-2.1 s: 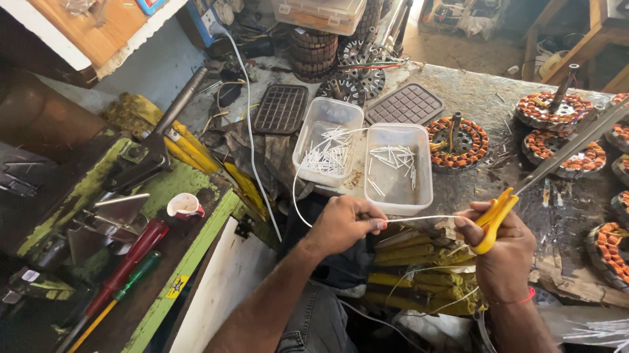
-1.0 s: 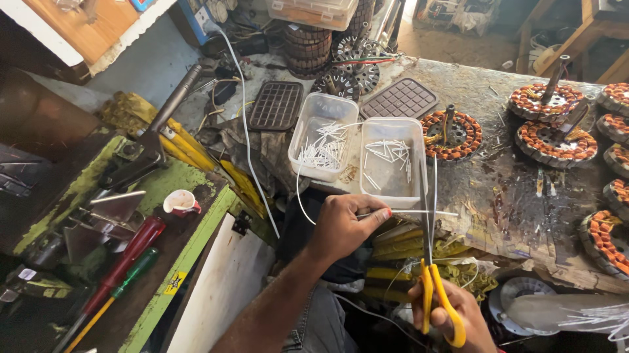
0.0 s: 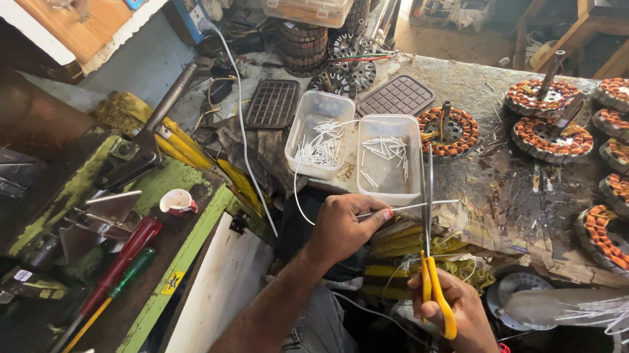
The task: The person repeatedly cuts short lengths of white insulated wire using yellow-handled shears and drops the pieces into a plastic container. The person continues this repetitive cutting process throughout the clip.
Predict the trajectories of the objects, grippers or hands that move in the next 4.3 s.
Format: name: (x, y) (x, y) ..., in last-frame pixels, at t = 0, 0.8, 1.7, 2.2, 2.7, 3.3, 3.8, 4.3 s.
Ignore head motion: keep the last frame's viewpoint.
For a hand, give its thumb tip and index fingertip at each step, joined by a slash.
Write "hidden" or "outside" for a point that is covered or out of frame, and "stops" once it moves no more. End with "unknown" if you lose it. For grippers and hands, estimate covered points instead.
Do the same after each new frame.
yellow-handled shears: (428, 243) (422, 245) (418, 245) (420, 246) (418, 245) (412, 224) (410, 217) (405, 212)
left hand: (390, 211)/(389, 206) (390, 214)/(390, 208) (401, 211)/(399, 205) (398, 208)/(397, 201) (397, 208)/(396, 202) (392, 193)/(390, 190) (389, 185)/(386, 183) (384, 180)/(381, 177)
right hand: (423, 304)/(415, 284) (417, 307)/(413, 286) (413, 307)/(411, 286) (422, 309)/(408, 286) (419, 309)/(408, 285) (425, 274)/(404, 266) (420, 262)/(406, 259) (415, 248)/(406, 253)

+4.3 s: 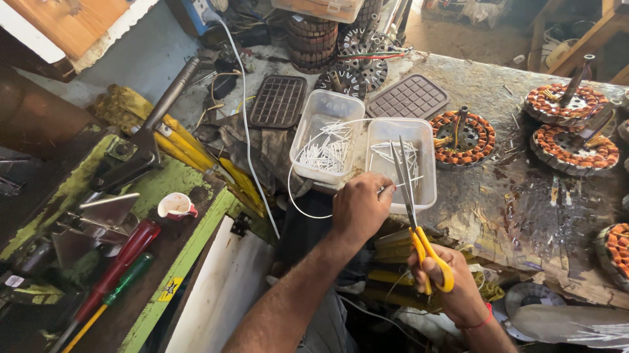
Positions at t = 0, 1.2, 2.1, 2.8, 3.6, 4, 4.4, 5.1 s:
yellow-handled shears: (413, 220) (530, 186) (426, 275) (426, 259) (426, 253) (425, 252) (425, 251) (420, 246)
long white insulated wire: (294, 203) (324, 210) (324, 215) (321, 215) stops
left hand: (392, 188)/(390, 184) (399, 217)/(398, 211) (398, 219)/(397, 213) (395, 219)/(393, 216) (393, 218)/(392, 213) (392, 218)/(391, 213) (391, 218)/(390, 213) (402, 212)/(400, 206)
right hand: (423, 259)/(412, 263) (470, 226)/(476, 214) (443, 342)/(412, 315) (431, 318)/(413, 300) (430, 314)/(412, 294) (429, 312)/(411, 295) (428, 312)/(411, 293) (423, 303)/(414, 286)

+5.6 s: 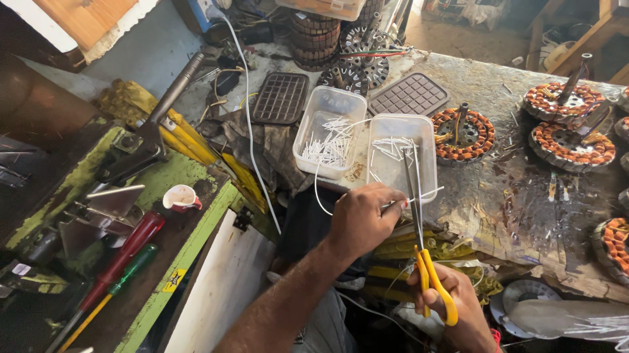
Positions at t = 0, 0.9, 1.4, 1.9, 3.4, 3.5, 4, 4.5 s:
yellow-handled shears: (420, 239) (411, 221) (412, 221) (408, 216) (485, 236) (461, 266) (419, 268) (425, 262)
long white insulated wire: (321, 207) (321, 204) (320, 205) (320, 204) (333, 197) (333, 198) (340, 203) (341, 203)
left hand: (403, 202)/(403, 198) (396, 189)/(396, 185) (395, 187)/(394, 183) (393, 184)/(391, 179) (401, 214)/(400, 208) (403, 214)/(402, 208) (411, 224)/(409, 219) (414, 227)/(410, 221)
right hand: (427, 296)/(414, 279) (419, 267)/(401, 262) (417, 266)/(406, 261) (411, 256)/(403, 258) (481, 284)/(453, 267) (469, 318)/(435, 294) (435, 330)/(403, 306) (439, 320)/(409, 301)

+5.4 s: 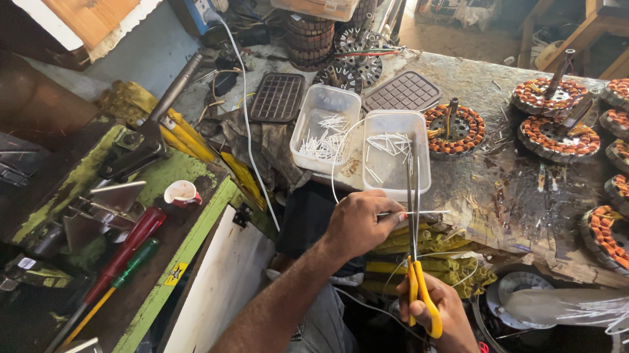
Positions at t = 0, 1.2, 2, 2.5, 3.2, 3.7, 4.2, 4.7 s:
yellow-handled shears: (414, 249) (414, 244) (406, 222) (411, 222) (422, 219) (423, 227) (434, 234) (437, 247)
long white insulated wire: (335, 196) (331, 193) (326, 187) (327, 187) (327, 185) (325, 188) (325, 189) (323, 192)
left hand: (403, 216)/(401, 211) (400, 210)/(397, 205) (390, 192)/(390, 190) (392, 192)/(391, 190) (392, 196)/(390, 193) (392, 198)/(391, 193) (392, 197)/(391, 194) (389, 197)/(386, 195)
right hand: (413, 305)/(401, 290) (419, 296)/(404, 285) (408, 264)/(401, 263) (413, 265)/(400, 260) (427, 267)/(411, 262) (425, 268)/(411, 263) (437, 278)/(418, 268) (441, 288)/(426, 279)

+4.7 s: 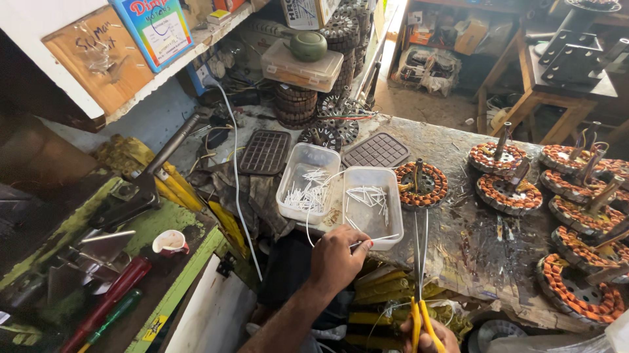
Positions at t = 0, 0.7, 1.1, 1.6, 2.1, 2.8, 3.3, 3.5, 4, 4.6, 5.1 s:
right hand: (423, 333)/(409, 324) (419, 342)/(403, 327) (417, 338)/(403, 327) (408, 329)/(397, 322) (407, 327)/(397, 320) (407, 328)/(397, 320) (405, 328)/(395, 320) (405, 328)/(396, 321) (406, 328)/(397, 321) (403, 328)/(394, 318) (402, 328)/(391, 317)

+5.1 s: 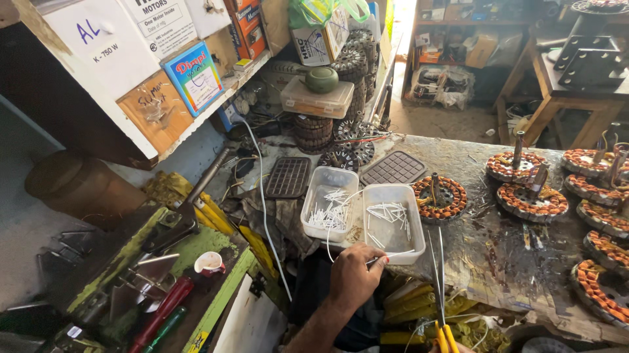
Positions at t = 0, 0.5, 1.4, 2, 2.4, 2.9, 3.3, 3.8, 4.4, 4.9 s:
yellow-handled shears: (441, 314) (452, 314) (428, 319) (429, 319) (426, 319) (424, 321) (422, 322) (418, 323) (412, 294) (409, 286)
right hand: (432, 343)/(421, 332) outside/(439, 348) outside/(420, 342) outside/(429, 343) outside/(425, 343) outside/(425, 345) outside/(421, 342) outside/(418, 338) (426, 342)/(416, 341) (422, 330)/(412, 331)

